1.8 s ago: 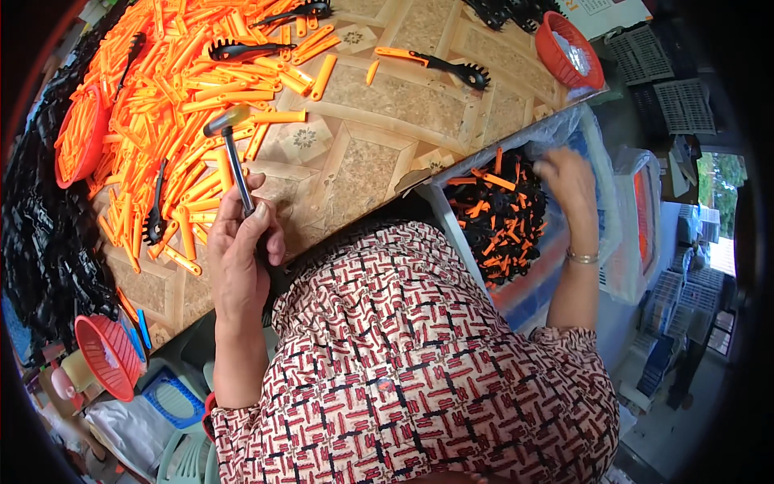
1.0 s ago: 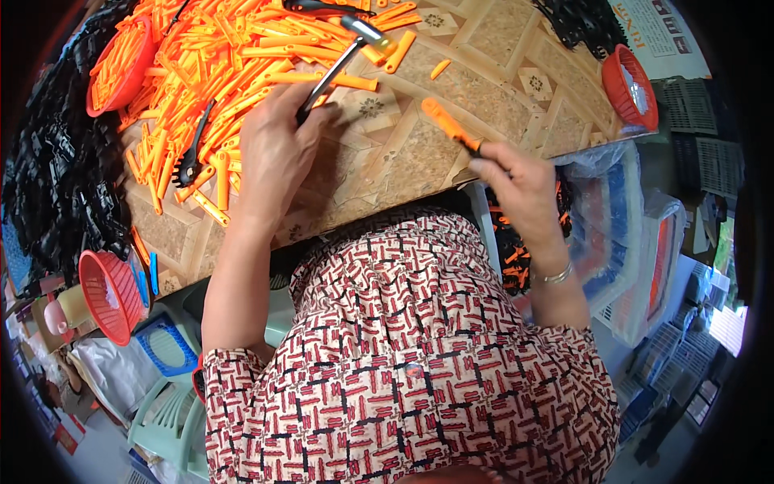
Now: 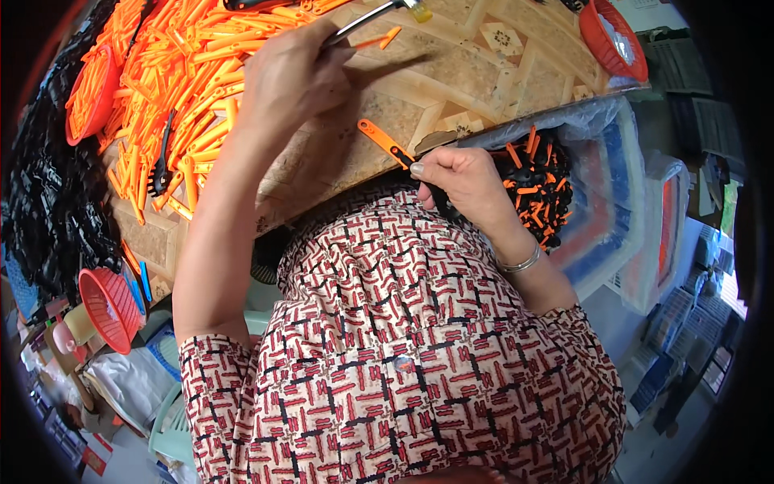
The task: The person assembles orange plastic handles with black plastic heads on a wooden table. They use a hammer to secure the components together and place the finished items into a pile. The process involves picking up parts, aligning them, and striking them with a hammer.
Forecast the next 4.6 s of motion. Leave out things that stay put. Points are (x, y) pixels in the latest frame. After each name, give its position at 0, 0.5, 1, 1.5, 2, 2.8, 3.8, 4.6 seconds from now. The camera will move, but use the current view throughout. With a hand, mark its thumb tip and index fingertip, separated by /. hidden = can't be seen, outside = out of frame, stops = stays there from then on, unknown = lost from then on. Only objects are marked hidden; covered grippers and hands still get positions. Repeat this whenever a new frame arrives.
small hammer with black grip: (360, 23) (397, 116) (407, 116) (288, 89) (331, 127) (363, 154) (272, 138) (260, 143)
black pasta server head: hidden hidden hidden hidden hidden hidden outside (271, 11)
orange handle cover: (366, 44) (391, 148) (396, 149) (388, 121) (385, 124) (380, 132) hidden hidden
left hand: (349, 52)/(333, 49) (377, 139)/(371, 124) (381, 133)/(374, 120) (299, 129)/(309, 101) (314, 186)/(318, 137) (330, 202)/(347, 157) (298, 185)/(279, 152) (289, 187)/(275, 157)
right hand: (415, 168)/(414, 179) (412, 164)/(410, 174) (409, 155)/(410, 173) (413, 143)/(411, 163) (408, 142)/(414, 161) (406, 152)/(404, 164) outside outside

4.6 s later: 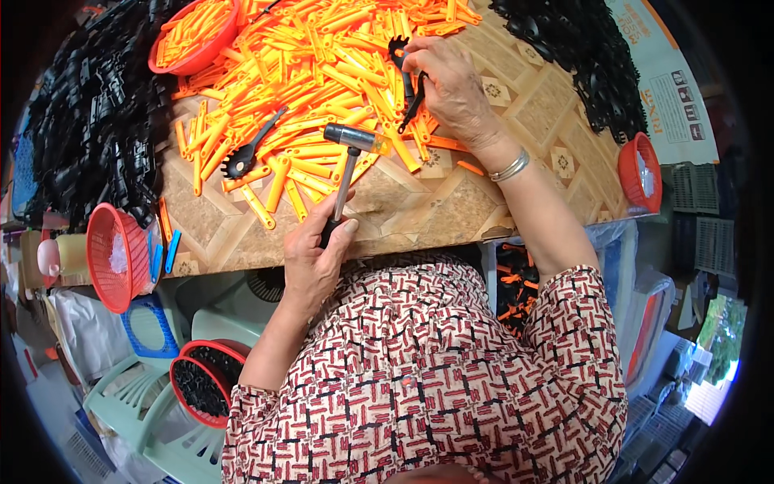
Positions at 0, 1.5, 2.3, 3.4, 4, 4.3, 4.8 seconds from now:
small hammer with black grip: (346, 179) (234, 169) stops
black pasta server head: (402, 65) (442, 96) stops
black pasta server head: (417, 94) (463, 114) (463, 178) (428, 208) (503, 167) (487, 195) (478, 193)
orange handle half: hidden hidden hidden (406, 196) (461, 145) (442, 193) (452, 191)
orange handle cover: (447, 144) (447, 144) (447, 144) (447, 144) (447, 144) (442, 153) (454, 188)
left hand: (349, 223)/(344, 193) (332, 158)/(327, 147) (368, 156)/(372, 142) (387, 201)/(398, 190) (379, 129)/(383, 113) (429, 145)/(431, 137) (428, 202)/(451, 185)
right hand: (416, 75)/(410, 68) (456, 120)/(456, 107) (457, 165)/(451, 161) (424, 207)/(423, 201) (498, 169)/(495, 152) (478, 205)/(480, 186) (461, 207)/(465, 187)

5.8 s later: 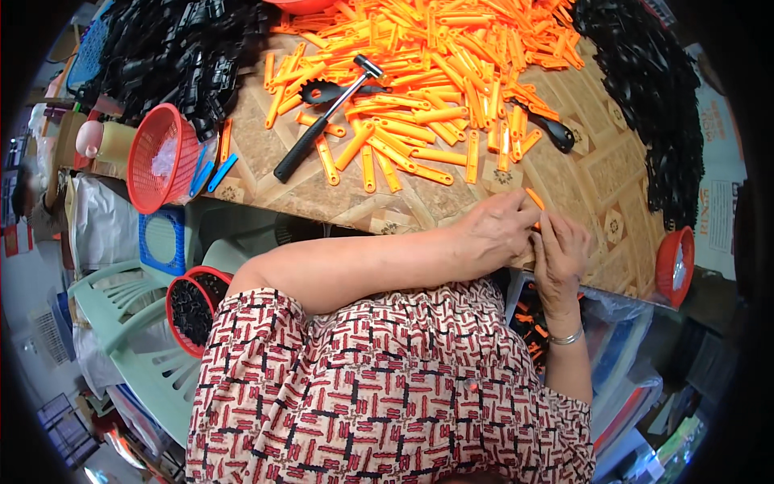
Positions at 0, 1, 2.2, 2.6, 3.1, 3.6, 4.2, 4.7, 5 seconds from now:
black pasta server head: (547, 242) (603, 224) (617, 233) stops
black pasta server head: (333, 91) (316, 75) (551, 228) (548, 229) (545, 228) (544, 229) (543, 227) (539, 226) (547, 227)
orange handle half: (554, 209) (585, 190) (599, 191) stops
orange handle cover: (552, 207) (585, 187) (600, 190) stops
left hand: (508, 248)/(508, 235) (287, 86)/(291, 73) (405, 163)/(412, 138) (372, 102)/(375, 79) (402, 44)/(377, 11) (474, 135)/(506, 90) (483, 113)/(485, 68) (427, 173)/(442, 138) (401, 108)/(399, 98)
right hand: (537, 235)/(543, 217) (596, 211)/(603, 205) (563, 207)/(548, 206) (560, 208)/(545, 209) (554, 207)/(541, 207) (549, 208)/(535, 208) (550, 205)/(535, 204) (547, 198)/(536, 188) (560, 206)/(542, 191)

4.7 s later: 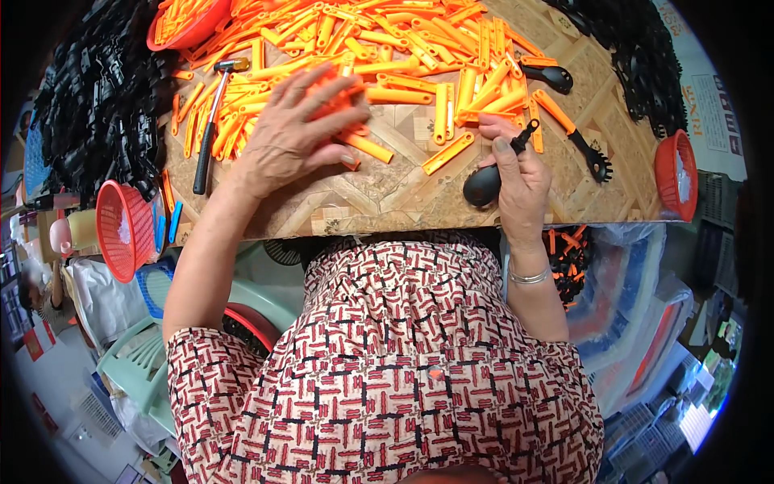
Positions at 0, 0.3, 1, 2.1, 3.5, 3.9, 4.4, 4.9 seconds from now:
small hammer with black grip: (212, 122) (212, 122) (212, 122) (212, 122) (218, 118) (288, 80) (539, 178) (565, 156)
black pasta server head: (495, 172) (504, 170) (504, 181) (506, 168) (515, 155) (511, 165) (571, 185) (596, 160)
left hand: (353, 154)/(358, 112) (307, 98)/(301, 89) (329, 96)/(335, 70) (307, 115)/(307, 100) (218, 148)/(204, 143) (280, 143)/(273, 119) (311, 112)/(307, 93) (295, 125)/(285, 111)
right hand: (496, 137)/(482, 130) (514, 142)/(490, 131) (489, 170)/(464, 155) (493, 147)/(475, 140) (500, 128)/(487, 126) (493, 150)/(475, 118) (575, 149)/(560, 132) (587, 121)/(581, 116)

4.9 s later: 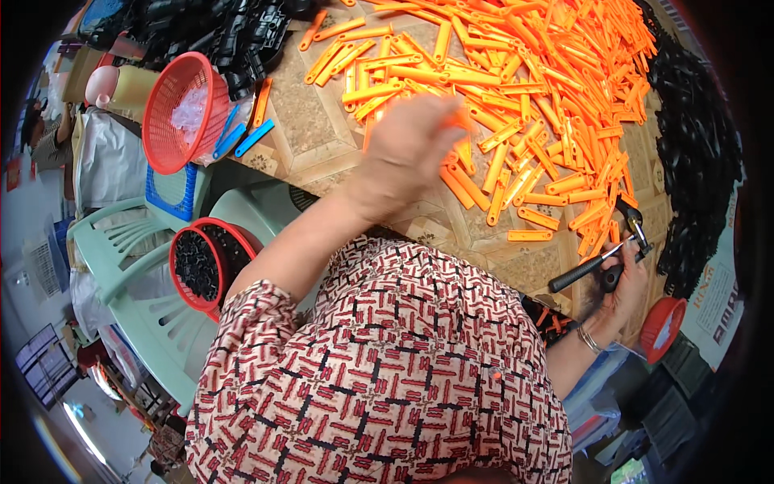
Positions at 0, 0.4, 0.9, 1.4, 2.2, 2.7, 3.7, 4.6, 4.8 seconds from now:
bunch of orange handle halves: hidden (369, 102) (369, 137) (368, 122) (374, 28) (311, 18) (413, 106) hidden hidden
left hand: (456, 126)/(458, 110) (376, 104)/(357, 101) (380, 128)/(381, 121) (373, 111)/(379, 97) (376, 37)/(365, 21) (346, 22)/(343, 19) (400, 105)/(428, 91) (440, 115)/(452, 98) (487, 189)/(504, 167)
right hand: (627, 242)/(624, 233) (630, 241)/(625, 236) (625, 244)/(623, 236) (620, 247)/(621, 237) (620, 251)/(622, 239) (618, 253)/(619, 242) (617, 253)/(620, 242) (634, 255)/(636, 244) (616, 227)/(618, 214)

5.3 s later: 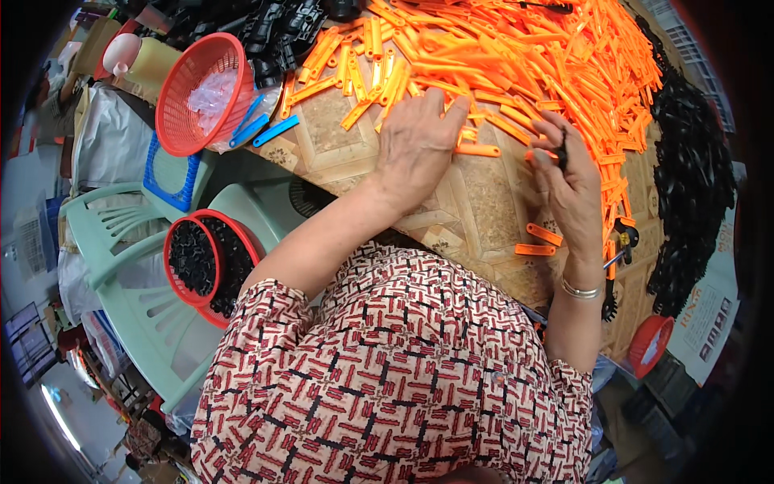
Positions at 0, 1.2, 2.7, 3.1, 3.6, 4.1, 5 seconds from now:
black pasta server head: (561, 160) (576, 233) (563, 217) (533, 222) (532, 213) (545, 184) (557, 211)
bunch of orange handle halves: hidden (414, 62) (427, 141) (494, 179) (483, 167) (442, 121) (457, 157)
left hand: (453, 132)/(462, 116) (410, 75)/(419, 43) (424, 142)/(435, 113) (512, 195)/(521, 178) (498, 191)/(502, 184) (412, 108)/(452, 103) (453, 160)/(481, 148)
right hand: (537, 152)/(543, 117) (560, 213)/(565, 194) (536, 205)/(536, 188) (516, 199)/(508, 191) (518, 208)/(516, 185) (538, 178)/(535, 158) (550, 206)/(550, 183)

